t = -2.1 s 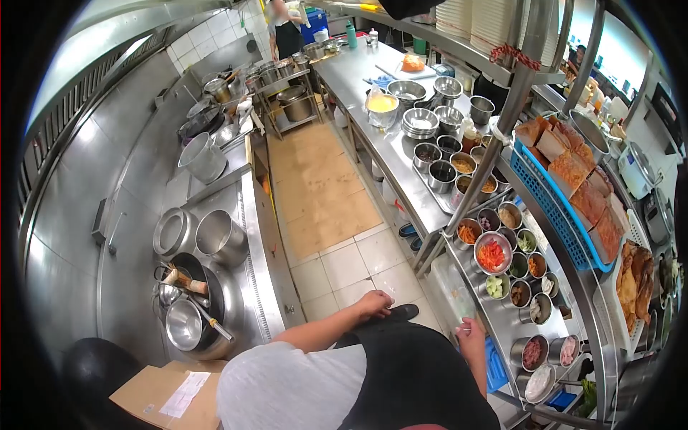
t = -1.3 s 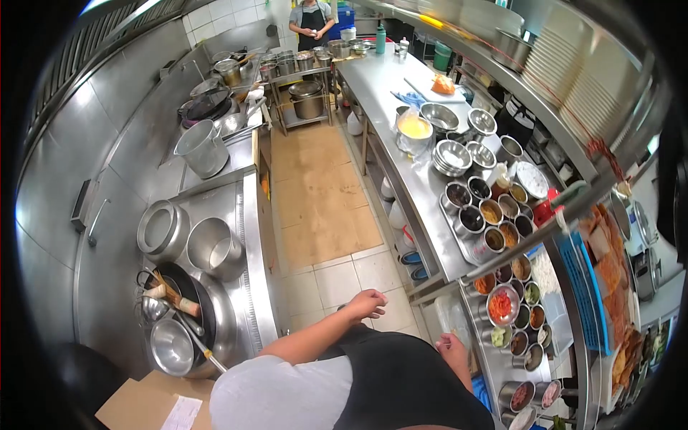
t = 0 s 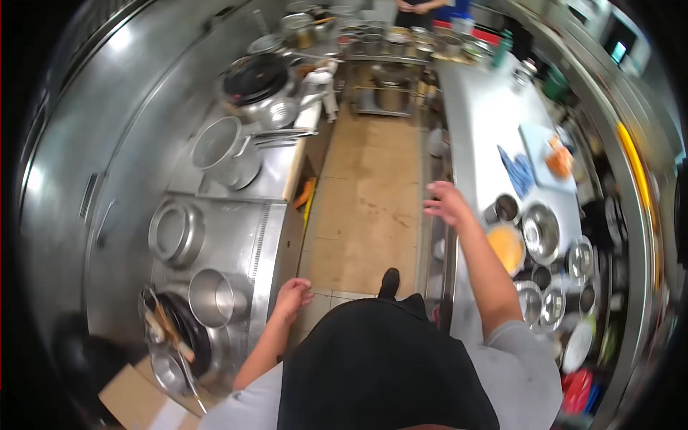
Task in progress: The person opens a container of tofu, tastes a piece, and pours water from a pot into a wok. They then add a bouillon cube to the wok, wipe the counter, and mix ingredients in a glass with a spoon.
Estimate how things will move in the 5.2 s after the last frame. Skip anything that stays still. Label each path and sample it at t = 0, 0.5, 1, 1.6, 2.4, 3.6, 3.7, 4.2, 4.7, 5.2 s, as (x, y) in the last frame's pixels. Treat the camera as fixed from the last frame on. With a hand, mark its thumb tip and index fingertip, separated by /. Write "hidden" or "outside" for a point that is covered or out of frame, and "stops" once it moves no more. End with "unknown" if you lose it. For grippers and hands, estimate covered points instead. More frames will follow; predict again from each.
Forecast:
blue cloth: (518, 172) (520, 168) (507, 162) (513, 171) (513, 171) hidden hidden hidden hidden hidden
long steel ladle: hidden (309, 55) (309, 55) (309, 55) (309, 55) (304, 50) (301, 42) (274, 11) (285, 31) (285, 53)
left hand: (305, 284)/(306, 283) (309, 296)/(306, 297) (304, 279)/(303, 282) (313, 161)/(312, 162) (352, 83)/(351, 85) (319, 53)/(318, 57) (323, 49)/(322, 53) (326, 45)/(325, 49) (322, 54)/(322, 58) (308, 60)/(308, 64)
right hand: (431, 188)/(434, 184) (508, 159)/(512, 171) (493, 163)/(503, 165) (418, 240)/(424, 241) (420, 128)/(421, 130) (327, 53)/(328, 53) (327, 48)/(326, 48) (290, 12)/(289, 10) (319, 26)/(311, 25) (326, 36)/(313, 35)

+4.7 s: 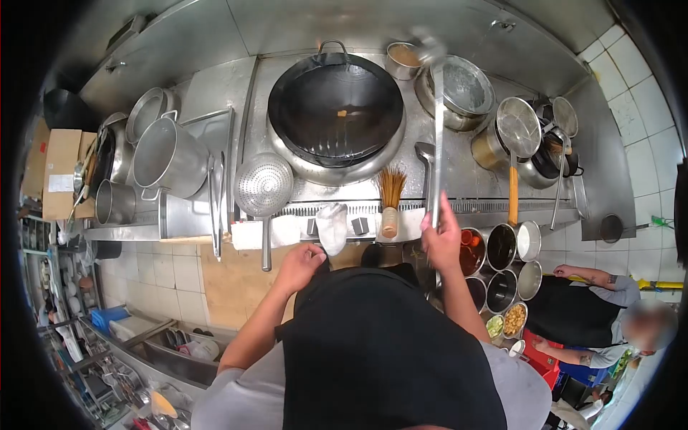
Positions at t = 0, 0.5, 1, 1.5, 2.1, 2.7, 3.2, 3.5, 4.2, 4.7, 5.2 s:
long steel ladle: (437, 124) (365, 151) (363, 137) (370, 137) (362, 144) (388, 110) (414, 64) (386, 81) (392, 172) (442, 140) (472, 107)
left hand: (324, 257)/(318, 256) (304, 230)/(301, 229) (307, 242)/(303, 241) (301, 245)/(298, 243) (308, 244)/(305, 242) (309, 246)/(306, 244) (310, 250)/(305, 247) (310, 250)/(306, 250) (336, 172)/(334, 164) (350, 165)/(342, 166) (350, 166)/(343, 168)
right hand: (428, 222)/(444, 193) (393, 250)/(395, 214) (384, 227)/(390, 194) (382, 208)/(389, 180) (392, 209)/(387, 185) (422, 186)/(414, 158) (434, 181)/(440, 129) (421, 219)/(430, 176) (420, 282)/(426, 247) (442, 238)/(456, 210) (469, 124)/(469, 122)

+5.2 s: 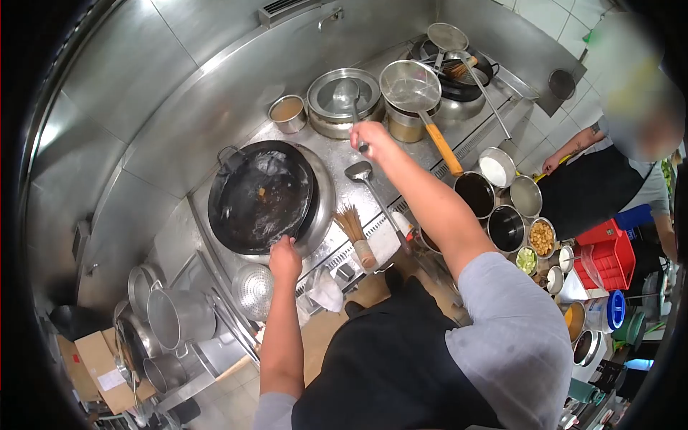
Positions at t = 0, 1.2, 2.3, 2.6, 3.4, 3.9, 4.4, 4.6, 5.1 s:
long steel ladle: (354, 111) (384, 182) (421, 159) (413, 152) (419, 174) (391, 204) (352, 169) (349, 151) (344, 165)
large black wok: (262, 197) (267, 199) (270, 201) (264, 200) (255, 204) (253, 207) stops
right hand: (353, 132)/(353, 130) (421, 264)/(425, 234) (424, 188)/(428, 175) (406, 192)/(410, 178) (392, 225)/(408, 206) (402, 288)/(407, 257) (360, 262)/(366, 231) (346, 235)/(353, 206) (358, 260)/(364, 225)

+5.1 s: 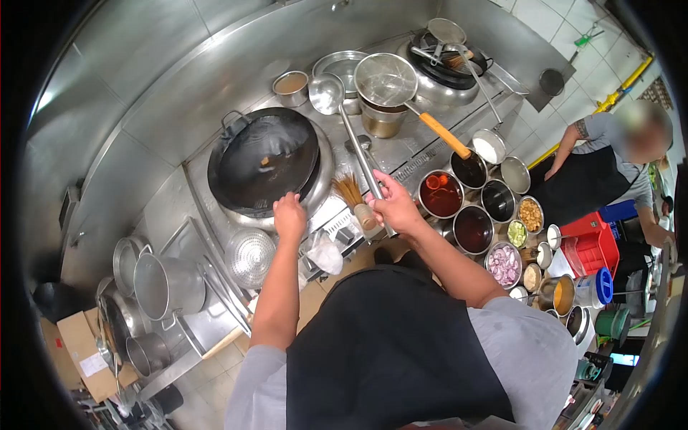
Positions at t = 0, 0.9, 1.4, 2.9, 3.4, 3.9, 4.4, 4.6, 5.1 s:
long steel ladle: (349, 131) (370, 170) (372, 178) stops
large black wok: (263, 161) (265, 161) (271, 164) hidden hidden (283, 164) stops
left hand: (297, 196)/(294, 200) (298, 197)/(296, 200) (300, 194)/(293, 191) (450, 365)/(455, 358) (445, 382)/(452, 374) (487, 397)/(506, 386) (498, 390)/(513, 380) stops
right hand: (370, 205)/(375, 174) (394, 238)/(392, 221) (447, 311)/(448, 301) (392, 425)/(397, 427) outside (473, 411)/(484, 408) (567, 382)/(577, 385) (568, 377)/(574, 381) (548, 380)/(561, 378)

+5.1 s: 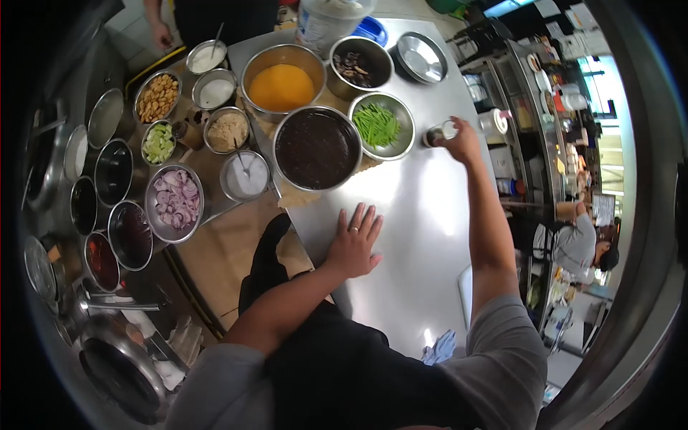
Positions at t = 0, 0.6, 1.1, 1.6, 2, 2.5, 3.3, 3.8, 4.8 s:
glass mug: (439, 135) (393, 232) (387, 235) (387, 233) (389, 240) (382, 324) (272, 339) (268, 342) (323, 374)
white soup spoon: hidden (386, 244) (380, 245) (382, 248) (385, 258) (370, 343) (249, 348) (258, 366) (334, 399)
clear bottle with pink cap: (487, 124) (487, 124) (480, 124) (446, 247) (439, 352) (459, 376) stops
left hand: (380, 256)/(382, 220) (382, 257)/(371, 217) (375, 252)/(373, 220) (385, 259)/(377, 220) (397, 265)/(391, 239) (380, 352)/(388, 330) (243, 382)/(248, 349) (258, 361)/(269, 355) (303, 390)/(309, 384)
right hand: (437, 143)/(453, 118) (417, 221)/(433, 177) (482, 111)/(501, 110) (447, 250)/(468, 236) (439, 354)/(458, 351) (460, 377)/(475, 378) (282, 369)/(281, 369) (279, 378)/(279, 378) (338, 402)/(340, 402)

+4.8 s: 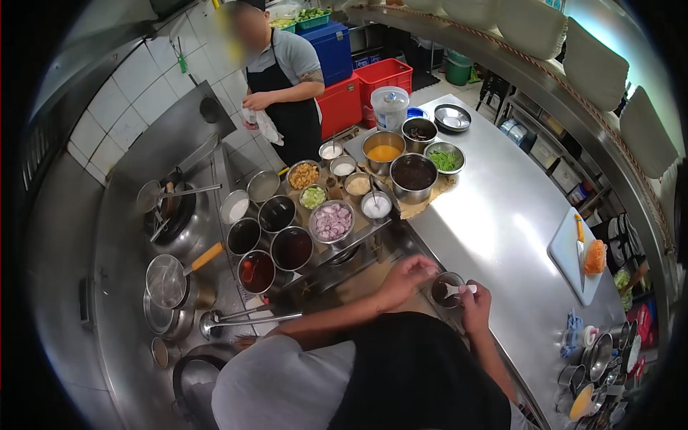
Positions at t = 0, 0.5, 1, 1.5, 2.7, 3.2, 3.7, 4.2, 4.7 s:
glass mug: (448, 290) (478, 274) (554, 254) (626, 256) (631, 291) (523, 293) (287, 312) (231, 315) (223, 303)
white soup spoon: (458, 290) (497, 268) (580, 245) (647, 277) (641, 317) (558, 282) (289, 303) (232, 314) (223, 302)
left hand: (431, 271)/(435, 270) (429, 280)/(430, 276) (441, 279)/(443, 274) (454, 279)/(455, 275) (461, 286)/(464, 281) (434, 301)/(436, 294) (313, 336)/(312, 333) (281, 376)/(281, 374) (269, 375)/(271, 374)
right hand: (460, 285)/(464, 300) (496, 263)/(497, 276) (577, 242)/(595, 258) (664, 275)/(648, 290) unknown

